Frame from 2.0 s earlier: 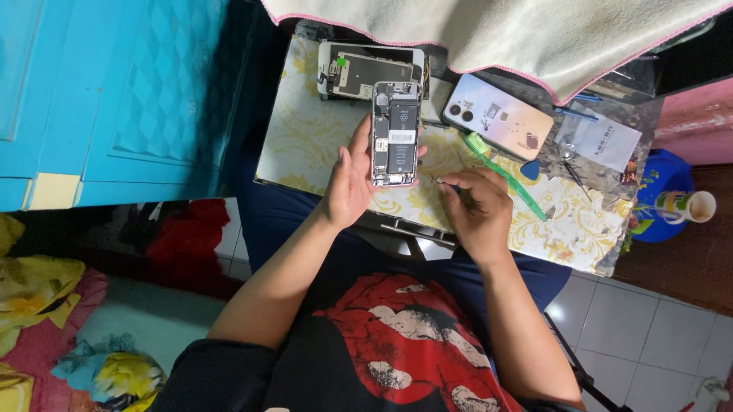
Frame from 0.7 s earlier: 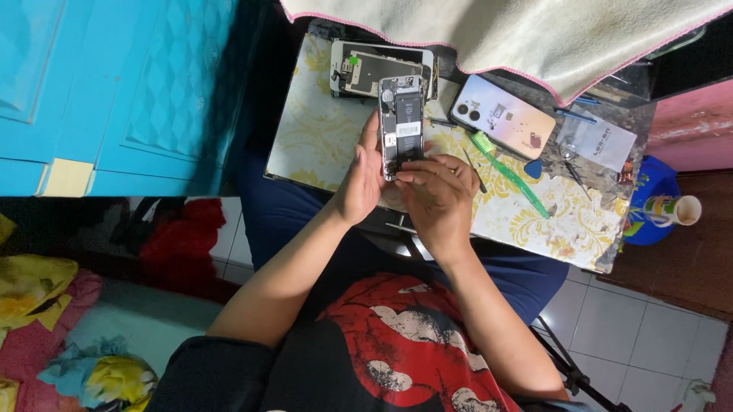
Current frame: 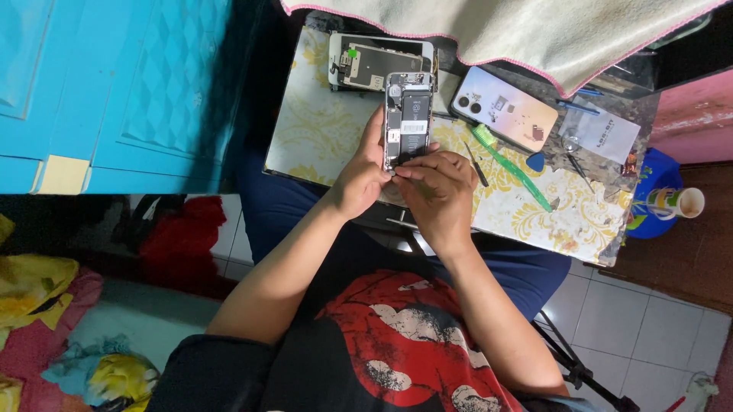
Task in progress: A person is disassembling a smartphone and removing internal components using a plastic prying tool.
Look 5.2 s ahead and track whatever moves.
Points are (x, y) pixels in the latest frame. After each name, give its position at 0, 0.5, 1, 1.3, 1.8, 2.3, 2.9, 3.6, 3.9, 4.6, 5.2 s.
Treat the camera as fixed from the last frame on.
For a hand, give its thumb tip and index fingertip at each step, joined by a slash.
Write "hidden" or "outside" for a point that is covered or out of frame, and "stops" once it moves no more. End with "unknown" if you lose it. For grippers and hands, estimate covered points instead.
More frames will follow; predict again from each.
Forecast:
opened smartphone body with exposed battery: (408, 124) (405, 123) (403, 124) (404, 124) (407, 124) (400, 121) (395, 115) (418, 194) (415, 190) (415, 194) (408, 194)
left hand: (389, 177)/(389, 101) (378, 181)/(392, 103) (393, 176)/(388, 102) (394, 179)/(390, 101) (386, 188)/(392, 104) (393, 163)/(391, 99) (378, 140)/(385, 111) (430, 184)/(429, 144) (431, 181)/(437, 140) (442, 166)/(444, 157) (427, 160)/(426, 159)
right hand: (399, 178)/(401, 171) (397, 177)/(403, 164) (401, 177)/(415, 157) (394, 185)/(409, 160) (397, 175)/(401, 172) (432, 170)/(432, 167) (439, 153)/(425, 157) (449, 150)/(443, 159) (462, 159)/(476, 134) (442, 157)/(449, 155) (433, 162)/(443, 157)

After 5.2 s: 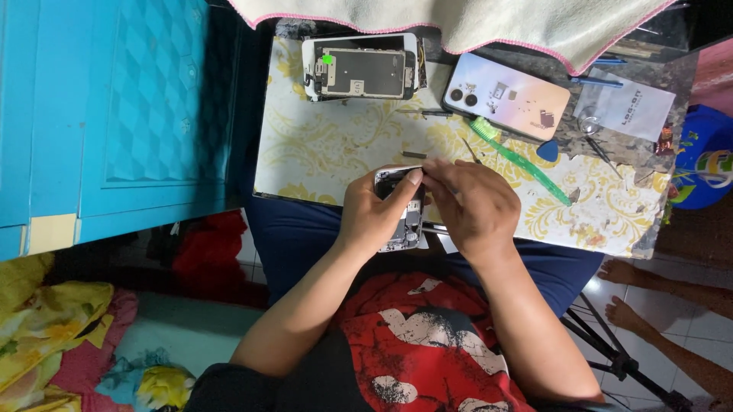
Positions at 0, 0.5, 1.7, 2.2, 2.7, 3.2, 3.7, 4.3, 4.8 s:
opened smartphone body with exposed battery: (400, 209) (395, 209) (399, 208) (399, 207) (394, 200) (392, 198) (401, 205) (388, 204) (336, 177)
left hand: (418, 171)/(419, 168) (435, 171)/(424, 190) (418, 175)/(417, 176) (416, 175)/(416, 175) (430, 173)/(426, 180) (429, 170)/(422, 178) (411, 181)/(424, 167) (408, 185)/(413, 167) (334, 155)/(333, 116)
right hand: (423, 173)/(432, 168) (433, 189)/(437, 179) (443, 185)/(421, 171) (444, 184)/(421, 171) (462, 186)/(445, 184) (458, 183)/(444, 186) (425, 162)/(422, 162) (450, 160)/(457, 164) (436, 145)/(425, 140)

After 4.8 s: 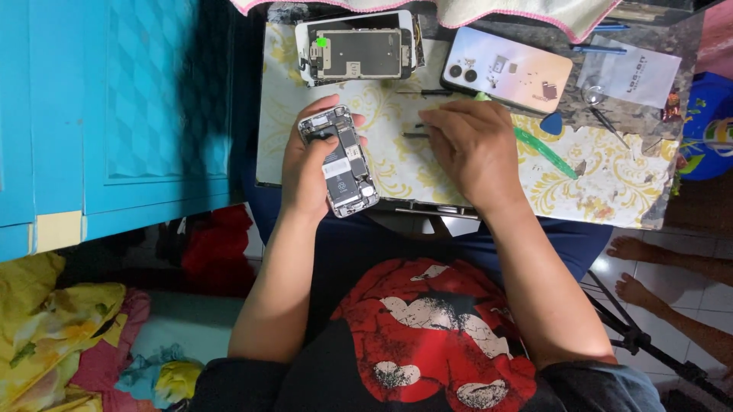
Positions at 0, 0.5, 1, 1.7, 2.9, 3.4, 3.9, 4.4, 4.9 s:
opened smartphone body with exposed battery: (338, 161) (349, 170) (352, 169) (353, 170) (351, 175) (349, 176) (347, 175) (347, 179) (343, 184)
left hand: (335, 139)/(332, 100) (343, 153)/(343, 96) (347, 164)/(347, 100) (353, 168)/(352, 104) (342, 163)/(343, 100) (346, 170)/(349, 108) (344, 166)/(349, 105) (346, 169)/(359, 111) (350, 168)/(375, 123)
right hand: (438, 123)/(426, 118) (366, 140)/(358, 120) (367, 140)/(360, 119) (366, 141)/(365, 119) (374, 129)/(366, 125) (372, 127)/(365, 124) (367, 126)/(363, 125) (365, 135)/(357, 137) (388, 141)/(371, 143)

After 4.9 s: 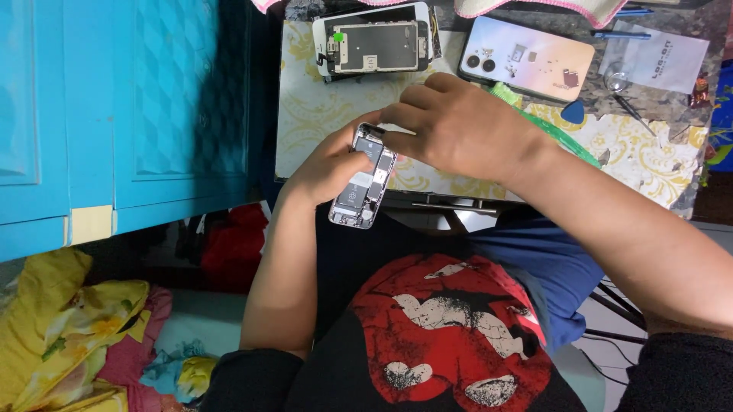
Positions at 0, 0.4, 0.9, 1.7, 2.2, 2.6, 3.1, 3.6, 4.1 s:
opened smartphone body with exposed battery: (362, 176) (363, 176) (362, 163) (407, 181) (416, 190) (404, 169) (407, 164) (413, 169) (418, 168)
small black phone component: hidden (372, 135) (416, 133) (471, 118) (480, 121) (551, 73) (545, 75) (549, 71) (549, 71)
left hand: (369, 160)/(393, 115) (378, 152)/(397, 108) (369, 138)/(379, 99) (417, 156)/(425, 111) (428, 161)/(441, 121) (387, 131)/(403, 103) (387, 125)/(409, 99) (370, 131)/(424, 104) (387, 130)/(438, 114)
right hand: (407, 132)/(391, 134) (393, 139)/(382, 138) (420, 145)/(422, 141) (461, 137)/(460, 136) (479, 129)/(477, 132) (551, 85)/(550, 84) (546, 90)/(544, 91) (441, 157)/(440, 147) (431, 157)/(438, 132)

